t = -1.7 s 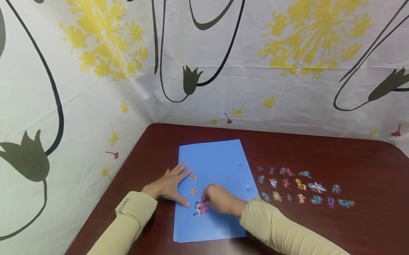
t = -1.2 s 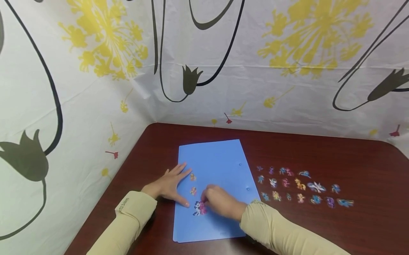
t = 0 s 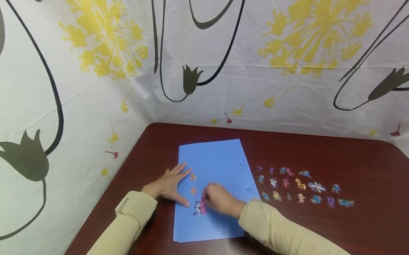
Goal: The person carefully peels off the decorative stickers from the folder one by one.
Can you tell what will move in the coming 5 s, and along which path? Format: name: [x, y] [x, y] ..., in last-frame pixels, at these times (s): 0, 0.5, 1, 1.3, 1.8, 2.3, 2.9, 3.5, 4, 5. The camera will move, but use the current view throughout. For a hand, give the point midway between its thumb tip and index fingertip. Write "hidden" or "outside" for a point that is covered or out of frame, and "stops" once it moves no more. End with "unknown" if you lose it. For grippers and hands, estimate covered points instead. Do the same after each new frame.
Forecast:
white and pink pony pair sticker: [200, 208] [200, 208] [200, 208] [200, 208] [200, 209] [200, 210] [214, 205] [261, 200] [278, 206] [278, 211]
right hand: [208, 202] [208, 205] [207, 201] [207, 203] [209, 204] [210, 208] [221, 200] [267, 195] [283, 201] [281, 206]

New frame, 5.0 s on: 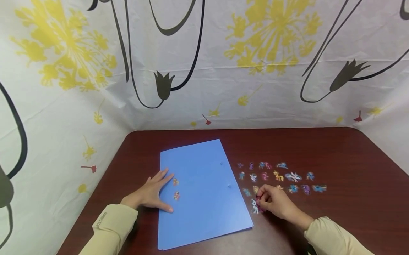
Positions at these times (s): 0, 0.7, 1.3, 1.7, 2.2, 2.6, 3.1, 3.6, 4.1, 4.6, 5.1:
right hand: [261, 200] [264, 200] [235, 181] [206, 176] [181, 178] [178, 180] stops

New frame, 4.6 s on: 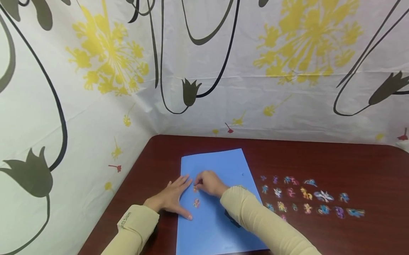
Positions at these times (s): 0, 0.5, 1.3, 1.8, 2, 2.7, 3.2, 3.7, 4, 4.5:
orange pony sticker: [196, 189] [196, 189] [196, 190] [196, 189] [196, 189] [208, 192] [264, 199] [296, 218] [304, 223] [302, 224]
right hand: [198, 186] [199, 187] [198, 187] [199, 188] [200, 188] [212, 189] [267, 196] [299, 214] [306, 219] [305, 220]

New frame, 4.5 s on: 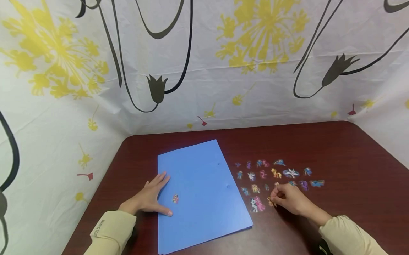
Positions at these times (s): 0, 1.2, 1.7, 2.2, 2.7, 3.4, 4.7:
right hand: [274, 199] [275, 194] [233, 183] [193, 190] [183, 194] [179, 196] [179, 197]

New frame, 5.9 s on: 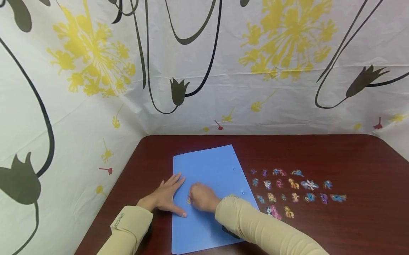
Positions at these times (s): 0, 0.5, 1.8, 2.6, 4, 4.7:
yellow pony sticker with pink mane: [189, 200] [190, 200] [200, 197] [261, 189] [302, 210] [301, 209]
right hand: [197, 201] [196, 197] [205, 192] [266, 186] [309, 205] [308, 207]

